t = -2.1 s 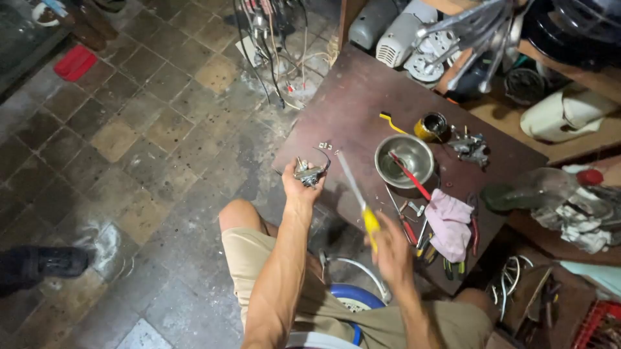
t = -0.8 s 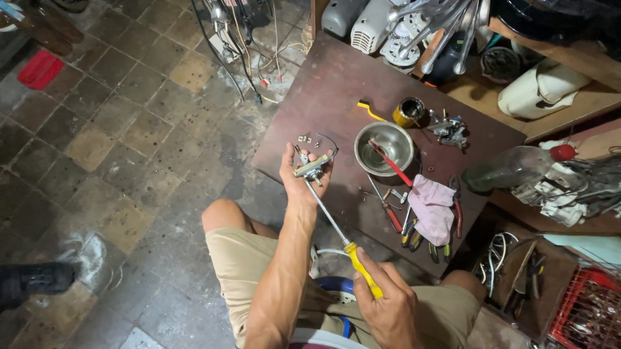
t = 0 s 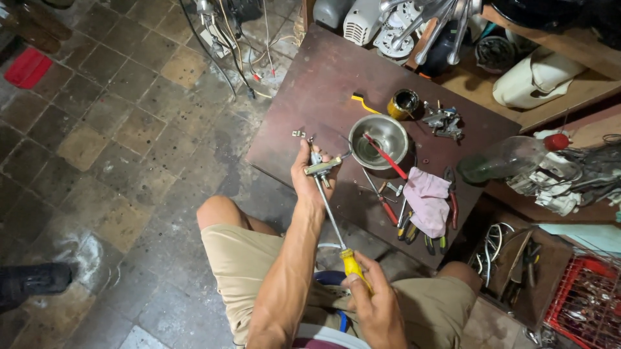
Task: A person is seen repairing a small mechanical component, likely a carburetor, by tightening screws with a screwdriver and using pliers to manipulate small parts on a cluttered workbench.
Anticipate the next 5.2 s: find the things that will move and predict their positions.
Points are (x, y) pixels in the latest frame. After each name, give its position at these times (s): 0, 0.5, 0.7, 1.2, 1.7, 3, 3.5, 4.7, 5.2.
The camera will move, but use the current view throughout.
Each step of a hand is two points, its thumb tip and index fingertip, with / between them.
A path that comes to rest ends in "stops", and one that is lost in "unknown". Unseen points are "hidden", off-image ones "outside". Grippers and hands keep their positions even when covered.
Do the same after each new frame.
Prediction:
yellow-handled screwdriver: (343, 248) (348, 250) (350, 253) (352, 255) (352, 251) (350, 248) (344, 250) (339, 242) (349, 188)
metal valve assembly with wire: (320, 167) (325, 170) (324, 173) (325, 172) (315, 171) (311, 170) (317, 165) (303, 162) (294, 198)
left hand: (303, 140)/(315, 151) (307, 143)/(319, 155) (309, 148)/(317, 157) (312, 148)/(320, 155) (300, 160)/(305, 161) (296, 163)/(302, 153) (305, 159)/(316, 153) (292, 157)/(305, 150) (286, 189)/(296, 191)
right hand: (354, 277)/(354, 254) (350, 276)/(359, 259) (351, 272)/(345, 266) (354, 267)/(342, 270) (355, 263)/(341, 262) (356, 271)/(348, 251) (341, 273)/(348, 254) (342, 254)/(340, 248) (349, 206)/(356, 194)

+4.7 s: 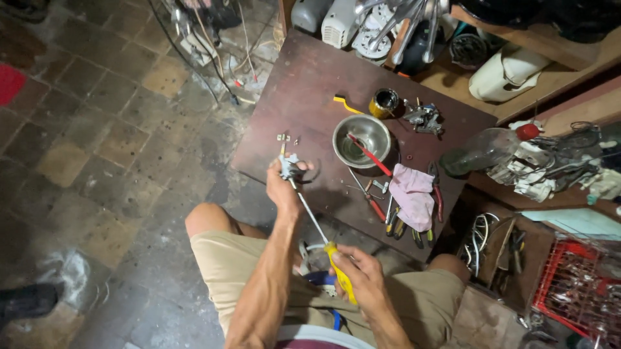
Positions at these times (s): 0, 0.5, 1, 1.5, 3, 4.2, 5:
yellow-handled screwdriver: (327, 243) (338, 190) (338, 178) stops
metal valve assembly with wire: (290, 168) (285, 203) (288, 206) (290, 207) (343, 209) (280, 192) (319, 206)
pink rag: (411, 196) (411, 196) (411, 196) (411, 196) (425, 195) (406, 189) (406, 189)
small metal bracket: (283, 138) (283, 138) (283, 138) (283, 138) (283, 138) (301, 156) (340, 203)
left hand: (279, 162)/(291, 156) (276, 195)/(286, 197) (265, 190)/(296, 189) (268, 191)/(298, 191) (324, 180)/(353, 194) (261, 184)/(285, 184) (306, 203)/(318, 193)
right hand: (334, 256)/(331, 250) (339, 208)/(345, 196) (340, 202)/(352, 186) (344, 198)/(355, 188) (421, 181)/(432, 183) (304, 161)/(306, 157) (340, 211)/(341, 203)

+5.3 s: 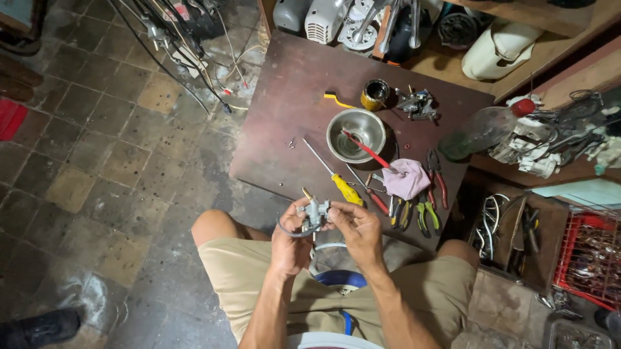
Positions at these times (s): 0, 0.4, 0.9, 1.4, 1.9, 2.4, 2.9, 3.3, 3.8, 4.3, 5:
metal valve assembly with wire: (314, 213) (316, 224) (317, 227) (314, 229) (301, 182) (306, 171) (305, 167) (304, 164) (300, 164) (298, 169) (298, 169)
pink rag: (406, 178) (406, 178) (406, 178) (406, 178) (403, 169) (402, 166) (404, 163) (392, 169) (417, 177) stops
red toothbrush: (367, 149) (367, 149) (367, 149) (367, 149) (367, 149) (375, 191) (370, 177) (368, 147) stops
small white ceramic piece: (377, 178) (377, 178) (377, 178) (377, 178) (377, 178) (377, 178) (377, 178) (377, 178) (377, 178) (377, 178) (374, 196)
left hand: (305, 212)/(315, 197) (313, 218)/(320, 209) (323, 218)/(326, 210) (327, 218)/(324, 213) (309, 181)/(303, 177) (309, 173)/(307, 168) (309, 169)/(306, 165) (308, 171)/(304, 161) (308, 166)/(297, 157) (301, 172)/(281, 160) (370, 207)/(376, 189)
right hand: (330, 212)/(330, 204) (326, 217)/(326, 206) (325, 217)/(324, 208) (324, 221)/(322, 211) (380, 188)/(390, 164) (392, 183)/(387, 166) (382, 171)/(379, 164) (397, 160)/(404, 137) (443, 183)/(450, 174) (382, 188)/(388, 172) (367, 205)/(374, 189)

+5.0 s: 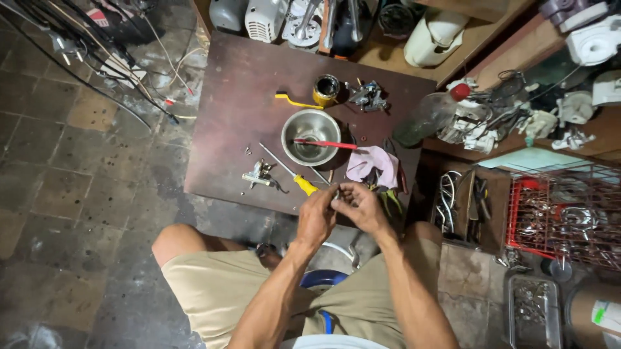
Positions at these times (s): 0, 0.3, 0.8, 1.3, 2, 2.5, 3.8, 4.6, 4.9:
yellow and black pliers: (371, 181) (370, 190) (368, 196) (340, 244) (294, 259) (293, 258) (282, 287) (309, 271) (302, 277)
small white ceramic piece: (338, 194) (310, 196) (294, 205) (296, 210) (295, 217) (294, 217) (304, 230) (301, 223) (299, 221)
left hand: (334, 205)/(338, 187) (316, 201)/(315, 189) (295, 217)/(294, 198) (289, 218)/(297, 205) (287, 229)/(294, 216) (286, 228)/(294, 216) (293, 235)/(304, 225) (293, 227)/(300, 218) (289, 229)/(297, 217)
right hand: (331, 204)/(336, 187) (356, 207)/(364, 194) (368, 206)/(375, 205) (355, 233)/(355, 202) (366, 235)/(339, 204) (362, 231)/(339, 207) (328, 273)/(321, 291) (328, 256)/(329, 242) (329, 266)/(316, 267)

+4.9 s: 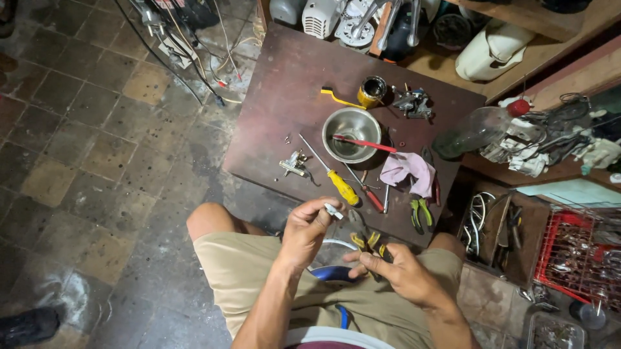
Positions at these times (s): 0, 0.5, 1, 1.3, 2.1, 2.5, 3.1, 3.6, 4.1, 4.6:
yellow and black pliers: (367, 244) (369, 250) (371, 261) (370, 253) (385, 238) (378, 232) (383, 226) (385, 220) (380, 220) (373, 228)
small white ceramic piece: (334, 210) (337, 219) (334, 232) (331, 227) (342, 214) (339, 207) (340, 203) (341, 198) (335, 198) (330, 207)
left hand: (329, 213)/(338, 204) (334, 220)/(345, 211) (303, 239)/(345, 231) (311, 228)/(340, 221) (336, 225)/(338, 216) (340, 220)/(336, 215) (333, 220)/(340, 211) (328, 201)/(332, 188) (334, 203)/(331, 194) (332, 211)/(327, 200)
right hand: (361, 256)/(346, 257) (364, 267)/(354, 265) (365, 280)/(364, 286) (364, 268)/(355, 262) (387, 257)/(389, 208) (381, 253)/(384, 207) (418, 233)/(387, 198) (416, 219)/(397, 198) (409, 216)/(391, 197) (396, 242)/(382, 213)

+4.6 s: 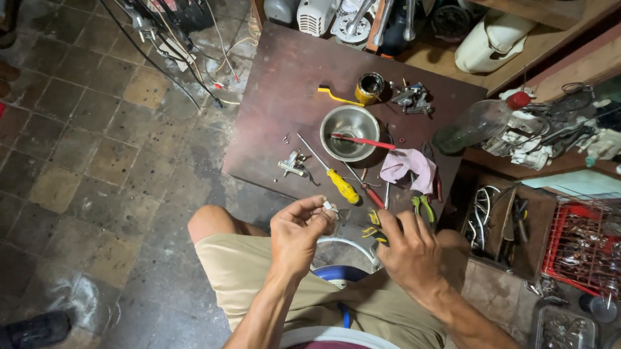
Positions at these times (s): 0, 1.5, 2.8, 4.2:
yellow and black pliers: (374, 228) (379, 223) (307, 110) (382, 190)
small white ceramic piece: (329, 207) (339, 207) (283, 192) (280, 196)
left hand: (330, 212)/(325, 201) (338, 209)/(342, 205) (278, 194)/(276, 189) (281, 199)/(279, 194)
right hand: (397, 242)/(382, 212) (396, 241)/(390, 209) (319, 112)/(314, 88) (306, 179)/(306, 175)

